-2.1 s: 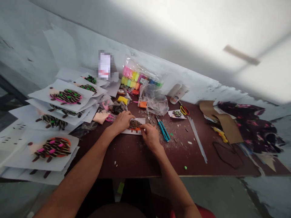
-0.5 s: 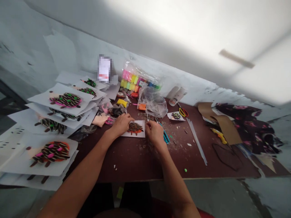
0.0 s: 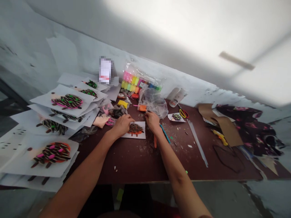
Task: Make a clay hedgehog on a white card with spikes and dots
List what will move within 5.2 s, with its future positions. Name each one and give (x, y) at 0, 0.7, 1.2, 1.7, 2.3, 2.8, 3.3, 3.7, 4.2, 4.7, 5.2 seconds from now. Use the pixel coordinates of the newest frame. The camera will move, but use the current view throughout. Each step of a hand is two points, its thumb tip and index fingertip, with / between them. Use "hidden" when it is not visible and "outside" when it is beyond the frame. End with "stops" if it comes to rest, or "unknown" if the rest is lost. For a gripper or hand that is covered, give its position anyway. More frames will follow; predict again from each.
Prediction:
short brown twig: (146, 113) (141, 128) (138, 130) (137, 131) hidden hidden hidden hidden hidden hidden hidden
short brown twig: hidden hidden hidden hidden hidden hidden hidden (147, 113) (144, 129) (141, 131) (140, 131)
right hand: (146, 116)/(144, 116) (145, 130)/(142, 130) (141, 133)/(137, 133) (139, 132)/(136, 134) (141, 132)/(139, 133) (146, 120)/(145, 120) (140, 115)/(138, 114) (147, 117)/(145, 116) (147, 130)/(144, 130) (145, 132)/(141, 132) (144, 132)/(140, 132)

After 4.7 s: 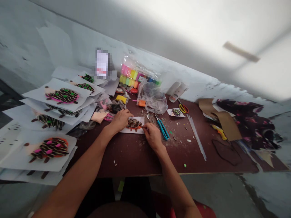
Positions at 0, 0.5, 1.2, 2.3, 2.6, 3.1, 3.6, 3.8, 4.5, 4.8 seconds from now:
short brown twig: hidden hidden hidden hidden hidden hidden (143, 122) (142, 125) (139, 126) (139, 126)
right hand: (144, 127)/(141, 127) (143, 127)/(140, 127) (142, 127)/(139, 127) (150, 123)/(147, 123) (146, 115)/(144, 114) (143, 109)/(142, 110) (146, 124)/(142, 123) (144, 128)/(141, 127) (142, 129)/(138, 128) (142, 128)/(138, 129)

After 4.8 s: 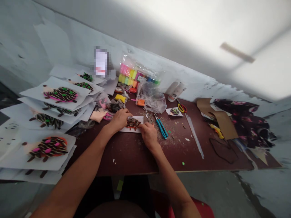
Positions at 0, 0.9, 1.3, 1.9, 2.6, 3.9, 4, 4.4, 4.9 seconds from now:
small bag of dark clay: (115, 106) (115, 106) (115, 106) (115, 106) (115, 106) (121, 103) (122, 103) (122, 106) (130, 111)
left hand: (126, 117)/(132, 117) (125, 113)/(131, 113) (123, 114)/(129, 114) (123, 113)/(129, 113) (124, 113)/(129, 113) (119, 109)/(126, 107) (116, 108)/(123, 103) (116, 108)/(121, 102) (127, 111)/(128, 107)
right hand: (141, 127)/(137, 128) (147, 116)/(145, 116) (142, 117)/(140, 118) (141, 118)/(138, 118) (143, 118)/(139, 113) (145, 117)/(142, 114) (145, 117)/(142, 114) (144, 118)/(141, 118) (144, 118)/(142, 118)

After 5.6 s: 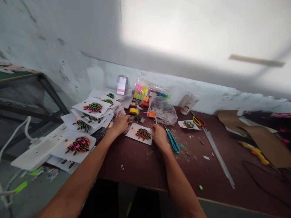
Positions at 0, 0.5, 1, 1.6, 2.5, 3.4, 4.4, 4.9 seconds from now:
small clear bag of pink clay: hidden hidden hidden (126, 123) (133, 119) (141, 125) (141, 123) (141, 125)
left hand: (127, 120)/(131, 117) (133, 116)/(135, 113) (133, 118)/(140, 116) (126, 124)/(129, 124) (136, 115)/(136, 113) (143, 122)/(143, 121) stops
right hand: (153, 129)/(151, 129) (153, 129)/(150, 128) (153, 129)/(149, 127) (154, 129)/(150, 127) (153, 129)/(149, 127) (148, 124)/(147, 127) (147, 125)/(145, 124) (145, 125)/(144, 124)

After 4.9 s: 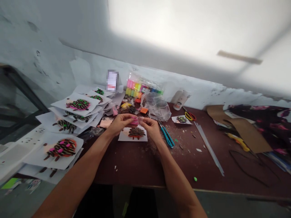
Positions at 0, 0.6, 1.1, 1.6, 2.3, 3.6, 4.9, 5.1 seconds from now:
small clear bag of pink clay: (135, 122) (135, 122) (136, 123) (135, 123) (135, 124) (135, 123) (132, 124) (129, 121)
left hand: (137, 119)/(136, 118) (137, 120)/(135, 120) (138, 121)/(134, 121) (138, 121)/(133, 120) (139, 121)/(133, 121) (136, 120)/(134, 118) (137, 117)/(133, 120) (133, 112)/(130, 116)

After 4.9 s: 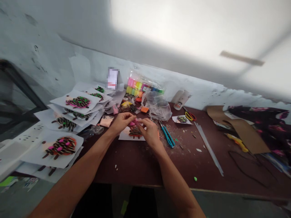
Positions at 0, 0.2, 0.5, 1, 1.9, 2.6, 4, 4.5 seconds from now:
small clear bag of pink clay: (133, 123) (130, 120) (126, 123) (126, 121) (126, 120) (127, 116) stops
tiny piece of pink clay: hidden (141, 118) (143, 118) (142, 120) (141, 121) (142, 120) (143, 119) (140, 124)
left hand: (139, 116)/(134, 119) (134, 111)/(131, 115) (133, 110)/(131, 117) (132, 110)/(130, 115) (131, 109)/(130, 116) (130, 107)/(129, 111) stops
right hand: (137, 122)/(134, 123) (142, 118)/(140, 121) (143, 118)/(141, 116) (142, 119)/(140, 121) (140, 120)/(141, 126) (141, 119)/(142, 125) (143, 119)/(143, 122) (140, 124)/(139, 125)

